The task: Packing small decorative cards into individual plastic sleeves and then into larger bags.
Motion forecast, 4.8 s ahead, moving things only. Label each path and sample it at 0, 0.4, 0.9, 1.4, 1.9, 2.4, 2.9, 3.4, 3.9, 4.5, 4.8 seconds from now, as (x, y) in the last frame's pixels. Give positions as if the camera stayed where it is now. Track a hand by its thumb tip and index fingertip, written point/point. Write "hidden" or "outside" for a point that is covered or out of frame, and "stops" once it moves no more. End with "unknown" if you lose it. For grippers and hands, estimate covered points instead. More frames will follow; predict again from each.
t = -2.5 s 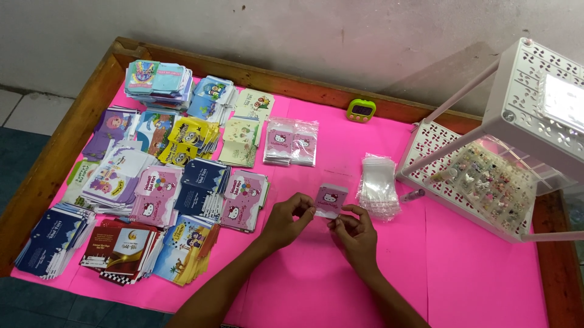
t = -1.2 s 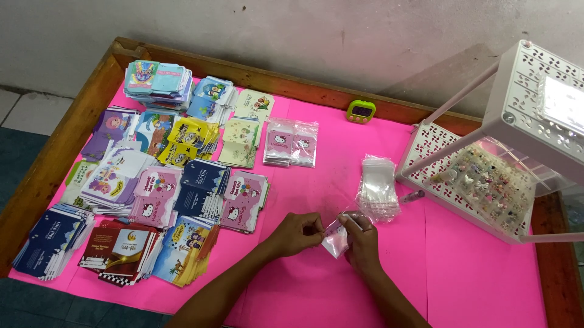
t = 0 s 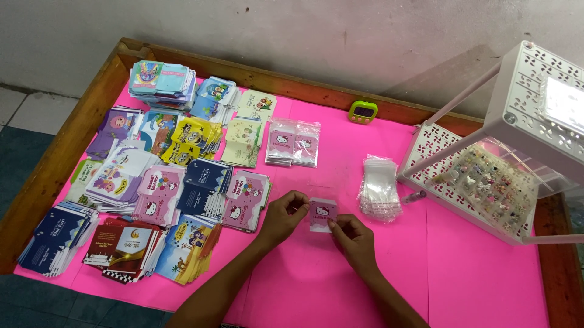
pink Hello Kitty card in clear sleeve: (322, 212) (320, 214) (317, 216) (332, 203) (332, 202) (326, 192) (304, 146) stops
left hand: (309, 206)/(308, 206) (308, 206)/(306, 209) (302, 209)/(299, 212) (318, 218)/(316, 217) (317, 216)/(317, 213) (310, 207)/(311, 205) (316, 219)/(318, 206) (316, 218)/(317, 205) (317, 220)/(319, 207) (297, 203)/(295, 196) (265, 194)/(248, 180)
right hand: (331, 224)/(332, 227) (330, 225)/(331, 228) (329, 227)/(328, 227) (336, 220)/(337, 220) (334, 222)/(339, 210) (326, 209)/(328, 206) (311, 160)/(317, 156) (301, 162)/(320, 148) (300, 165)/(310, 148) (305, 184)/(318, 169) (315, 222)/(318, 210)

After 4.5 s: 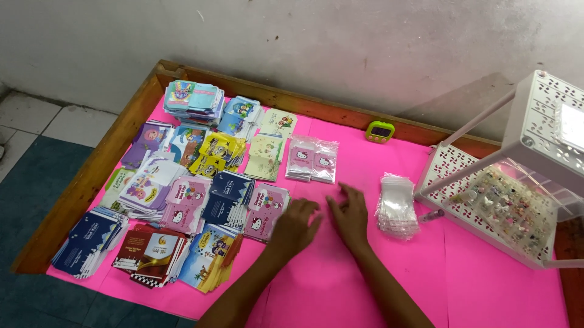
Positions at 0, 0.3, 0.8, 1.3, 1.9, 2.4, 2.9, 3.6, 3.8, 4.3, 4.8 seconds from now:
Hello Kitty card with white back and flaps: (265, 212) (265, 212) (278, 192) (277, 193) (281, 196) (288, 196) (354, 229) (346, 225) (345, 225) (341, 222) (339, 220)
small purple glue stick: (432, 215) (432, 215) (432, 215) (432, 215) (432, 215) (432, 215) (432, 215) (432, 215) (434, 216) (364, 239) (361, 244)
left hand: (320, 216)/(318, 209) (288, 207)/(271, 192) (281, 210)/(273, 203) (281, 204)/(273, 205) (284, 207)/(277, 211) (282, 203)/(274, 204) (318, 215)/(321, 210) (336, 245)/(343, 227) (325, 247)/(347, 235) (336, 245)/(338, 239) (325, 242)/(342, 234)
right hand: (326, 198)/(339, 185) (336, 235)/(339, 224) (332, 241)/(334, 229) (333, 242)/(335, 229) (333, 242)/(335, 230) (333, 241)/(336, 230) (374, 230)/(377, 226) (436, 215)/(453, 219) (434, 215)/(446, 218) (355, 236)/(358, 226) (352, 241)/(357, 238)

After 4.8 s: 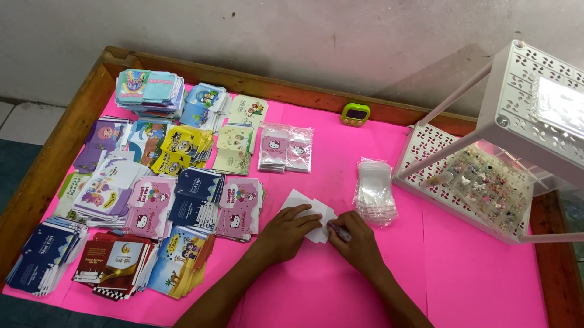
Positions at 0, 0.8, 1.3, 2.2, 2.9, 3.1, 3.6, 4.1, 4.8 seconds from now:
small purple glue stick: (340, 231) (341, 223) (322, 205) (340, 232) (330, 215) (322, 207) (335, 240) (331, 243) (333, 214)
right hand: (330, 230)/(335, 227) (331, 219)/(335, 217) (312, 204)/(316, 201) (330, 234)/(331, 233) (322, 217)/(326, 214) (314, 207)/(315, 204) (325, 238)/(329, 236) (320, 242)/(324, 238) (320, 212)/(327, 209)

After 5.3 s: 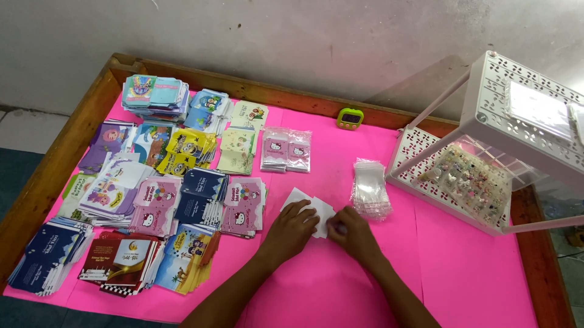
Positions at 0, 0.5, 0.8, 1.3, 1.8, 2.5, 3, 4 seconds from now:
Hello Kitty card with white back and flaps: (308, 211) (307, 212) (306, 211) (309, 210) (314, 212) (323, 213) (322, 213) (316, 212)
small purple glue stick: (339, 228) (336, 220) (320, 202) (333, 237) (357, 219) (412, 193) stops
left hand: (314, 228)/(318, 219) (315, 228)/(319, 219) (315, 227)/(317, 220) (311, 225)/(317, 219) (307, 229)/(319, 223) (326, 242)/(327, 222) (321, 242)/(325, 221) (309, 233)/(308, 231)
right hand: (329, 228)/(333, 224) (326, 218)/(331, 215) (312, 199)/(315, 195) (326, 240)/(324, 238) (346, 215)/(346, 211) (407, 193)/(418, 190) (417, 191)/(446, 196) (328, 230)/(331, 229)

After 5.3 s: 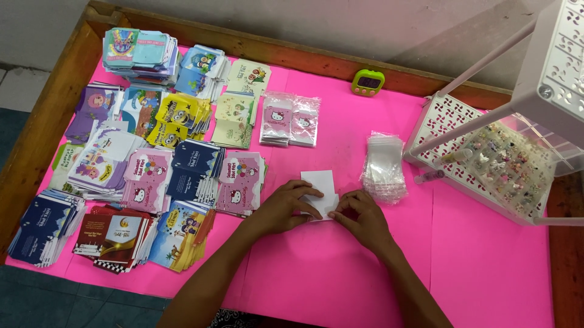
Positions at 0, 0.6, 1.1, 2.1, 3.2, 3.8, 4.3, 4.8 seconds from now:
right hand: (332, 214)/(337, 214) (336, 211)/(338, 212) (335, 216)/(338, 213) (330, 218)/(335, 214) (343, 211)/(341, 208) (310, 226)/(317, 237) (332, 224)/(340, 235) (332, 222)/(338, 234)

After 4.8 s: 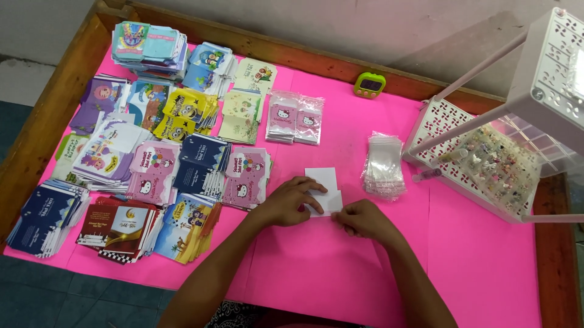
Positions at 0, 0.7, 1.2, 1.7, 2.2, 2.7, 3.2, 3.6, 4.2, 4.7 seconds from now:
Hello Kitty card with white back and flaps: (323, 191) (321, 192) (320, 199) (321, 210) (321, 210) (314, 209) stops
left hand: (307, 213)/(320, 215) (307, 216)/(323, 205) (326, 219)/(328, 203) (325, 208)/(328, 194) (328, 207)/(330, 191) (328, 206)/(327, 193) (316, 210)/(323, 195) stops
right hand: (335, 217)/(340, 228) (332, 217)/(339, 229) (335, 207)/(341, 197) (334, 208)/(336, 192) stops

